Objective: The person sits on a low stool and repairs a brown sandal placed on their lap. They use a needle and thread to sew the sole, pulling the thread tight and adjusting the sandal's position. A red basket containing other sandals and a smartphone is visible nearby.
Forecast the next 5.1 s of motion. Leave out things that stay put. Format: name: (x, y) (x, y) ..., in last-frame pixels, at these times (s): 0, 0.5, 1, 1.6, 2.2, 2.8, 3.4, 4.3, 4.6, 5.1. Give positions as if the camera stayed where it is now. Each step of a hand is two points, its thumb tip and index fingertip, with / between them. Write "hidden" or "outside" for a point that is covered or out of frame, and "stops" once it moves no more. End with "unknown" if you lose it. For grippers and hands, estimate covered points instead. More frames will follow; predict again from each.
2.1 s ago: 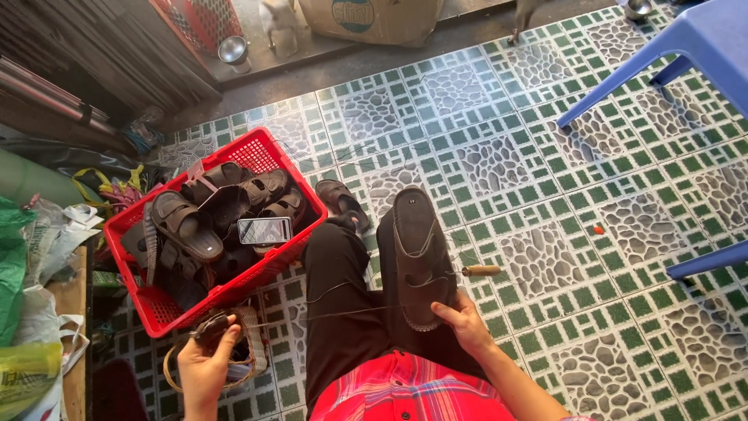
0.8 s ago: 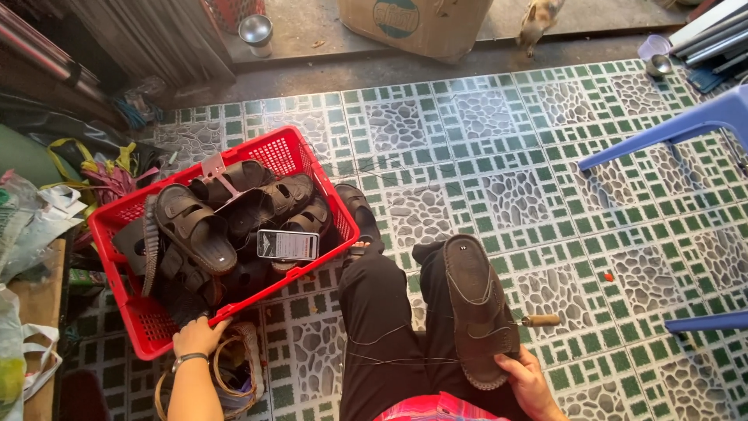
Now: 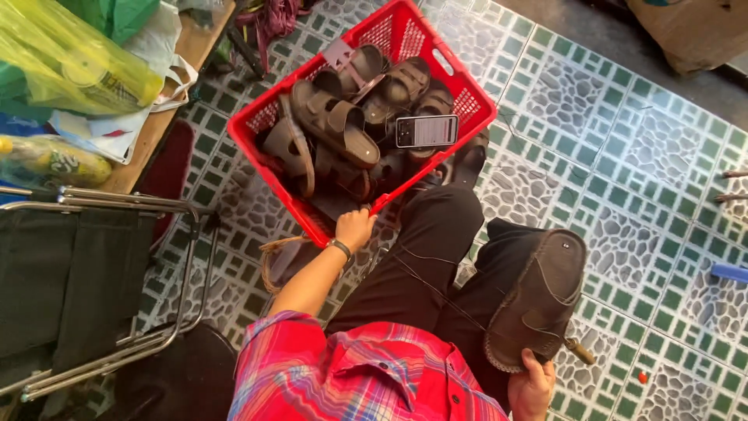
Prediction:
brown sandal: (538, 302) (511, 285) (503, 295) (509, 300) (522, 266) (501, 293) (508, 308) (517, 297) (502, 296) (502, 296)
red plastic basket of sandals: (362, 123) (349, 128) (323, 113) (309, 128) (375, 150) stops
wooden-handled sewing awl: (579, 350) (569, 338) (566, 354) (580, 352) (626, 368) (592, 383) (569, 378) (512, 347) (505, 347) (492, 336)
dark sewing thread: (427, 275) (411, 274) (409, 278) (414, 279) hidden hidden (468, 278) (468, 280) (379, 281) (424, 284)
left hand: (377, 216)/(364, 219) (359, 224)/(348, 214) (345, 185)/(345, 195) (363, 208)/(349, 194) (462, 299)/(457, 249) (517, 367)/(532, 309) (504, 333)/(514, 306) (472, 364)/(469, 354) (264, 185)/(268, 180) (475, 329)/(464, 329)
right hand: (529, 352)/(534, 340) (507, 333)/(506, 322) (505, 349)/(505, 334) (517, 355)/(513, 342) (517, 369)/(529, 373) (511, 366)/(526, 364) (561, 386)/(573, 370) (518, 356)/(517, 351) (511, 360)/(512, 352) (502, 350)/(500, 344)

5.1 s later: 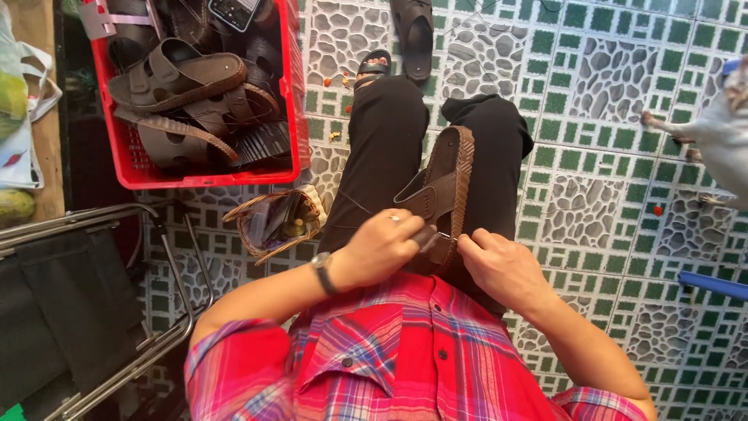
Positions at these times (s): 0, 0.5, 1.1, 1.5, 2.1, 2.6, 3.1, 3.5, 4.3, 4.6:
brown sandal: (442, 193) (448, 186) (444, 186) (448, 189) (415, 208) (458, 192) (496, 201) (481, 207) (463, 191) (463, 191)
wooden-handled sewing awl: (453, 240) (456, 239) (455, 233) (462, 242) (472, 254) hidden hidden hidden hidden hidden
dark sewing thread: (356, 213) (377, 202) (372, 200) (410, 207) (465, 217) (515, 263) (507, 256) (510, 254) (519, 248) (514, 247)
left hand: (427, 242)/(417, 245) (436, 235)/(449, 235) (432, 239)/(434, 216) (402, 198)/(407, 197) (414, 243)/(423, 201) (455, 226)/(471, 195) (486, 214)/(509, 197) (478, 216)/(503, 200) (347, 176)/(349, 195) (365, 176)/(350, 128)
right hand: (467, 251)/(464, 246) (459, 248)/(460, 235) (474, 247)/(464, 227) (486, 273)/(460, 257) (476, 251)/(465, 232) (537, 298)/(523, 292) outside outside (547, 252)/(544, 252) (574, 234)/(587, 210)

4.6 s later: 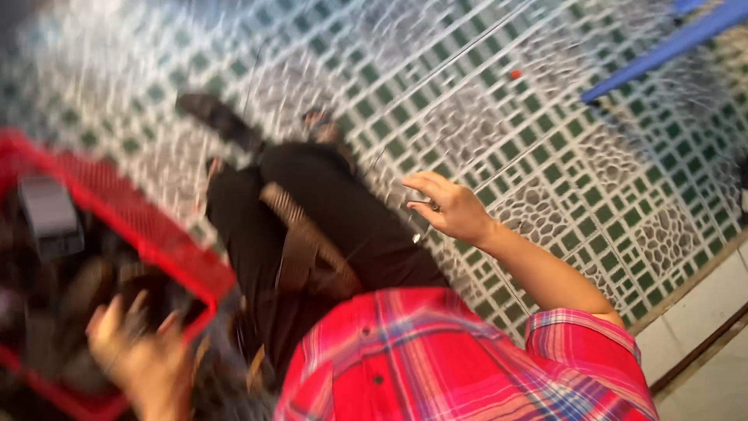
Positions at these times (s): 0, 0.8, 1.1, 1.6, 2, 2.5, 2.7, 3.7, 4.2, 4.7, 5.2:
brown sandal: (307, 243) (307, 243) (307, 243) (307, 243) (311, 241) (289, 248) (302, 249) (301, 233) (296, 217) (303, 212) (291, 211)
wooden-handled sewing awl: hidden hidden hidden hidden (354, 273) (351, 272) (347, 276) (370, 238) (348, 227) (357, 231) (349, 230)
dark sewing thread: (378, 256) (352, 272) (325, 278) (280, 287) (276, 302) (256, 309) (275, 303) (277, 284) hidden hidden hidden
left hand: (226, 309)/(180, 289) (258, 255)/(283, 268) (302, 292)/(300, 297) (327, 303)/(311, 315) (359, 290)/(328, 288) (319, 296)/(327, 289) (327, 290)/(324, 283) (325, 290)/(318, 259) (329, 264)/(308, 225) (330, 256)/(308, 222) (330, 254)/(310, 219)
right hand: (410, 207)/(401, 184) (351, 254)/(331, 261) (349, 302)/(326, 278) (365, 256)/(348, 261) (365, 269)/(358, 269) (358, 276)/(345, 265) (358, 278)/(343, 269) (353, 266)/(363, 245) (331, 239)/(336, 243) (336, 248)/(344, 247) (332, 246)/(340, 247)

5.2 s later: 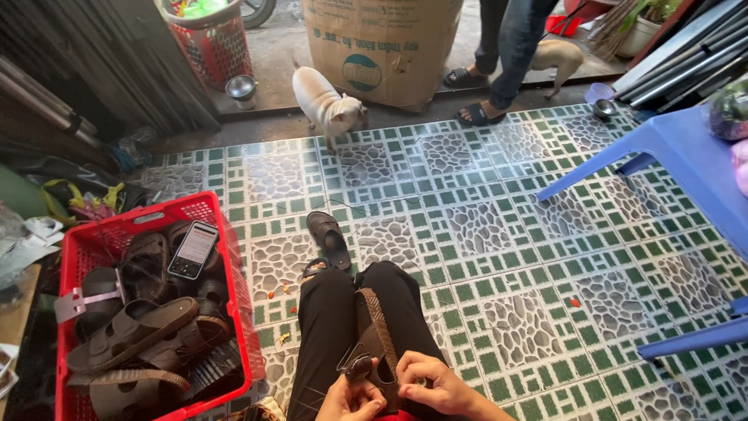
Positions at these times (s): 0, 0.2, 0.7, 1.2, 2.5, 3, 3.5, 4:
brown sandal: (374, 341) (371, 340) (375, 357) (378, 353) (378, 353) (372, 352) (362, 343) (367, 351)
left hand: (383, 402)/(376, 359) (386, 403)/(381, 359) (367, 379)/(341, 389) (319, 380)/(294, 351) (230, 407)/(206, 403) (397, 419)/(373, 409) (388, 416)/(387, 416) (383, 414)/(378, 407)
right hand: (401, 389)/(406, 394) (390, 391)/(384, 393) (481, 331)/(484, 341) (600, 284)/(597, 273) (416, 393)/(408, 389) (426, 401)/(406, 398) (411, 405)/(404, 401) (417, 401)/(396, 393)

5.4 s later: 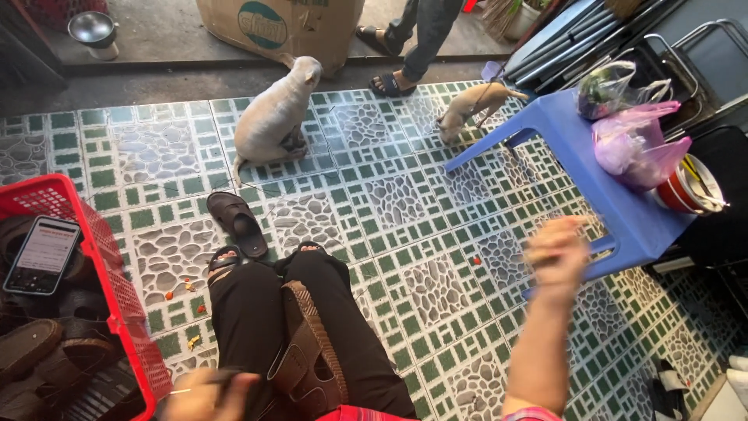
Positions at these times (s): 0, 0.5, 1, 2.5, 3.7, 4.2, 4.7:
wooden-handled sewing awl: hidden hidden hidden (330, 383) (355, 371) (350, 380) hidden
dark sewing thread: hidden (297, 379) (348, 387) (254, 399) (261, 397) (271, 390) (356, 354)
left hand: (248, 379)/(228, 390) (277, 393)/(255, 406) (266, 340)/(284, 357) (327, 406)/(319, 404) (321, 402)/(315, 407) (323, 399)/(315, 391) (234, 390)/(215, 359)
right hand: (555, 226)/(572, 230) (367, 352)/(357, 324) (343, 364)/(327, 372) (341, 384)/(335, 376) (343, 384)/(340, 387) (340, 393)/(341, 391) (440, 294)/(423, 281)

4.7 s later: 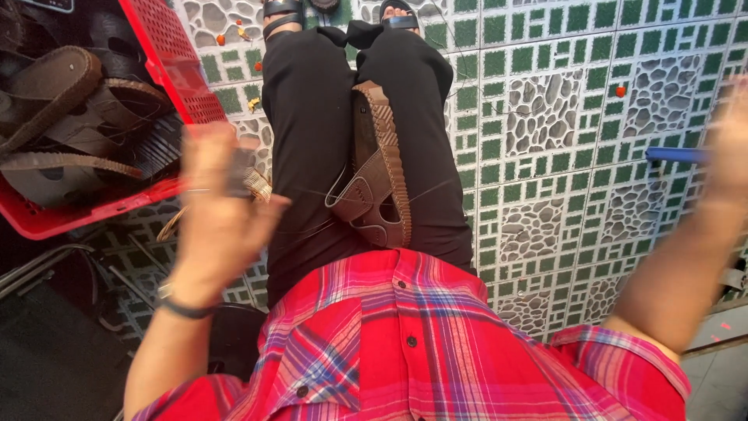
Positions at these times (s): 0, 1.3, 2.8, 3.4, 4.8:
brown sandal: (374, 170) (374, 170) (360, 165) (364, 164) (387, 150)
wooden-handled sewing awl: hidden hidden (387, 201) (405, 201) hidden
dark sewing thread: (427, 193) (295, 199) (291, 209) (304, 208) hidden
left hand: (270, 191)/(242, 150) (189, 222)/(151, 228) (358, 229)/(370, 222) (379, 218)/(375, 195) (191, 131)/(168, 119)
right hand: (580, 142)/(568, 115) (422, 195)/(400, 193) (399, 200)/(383, 185) (452, 208)/(418, 191) outside

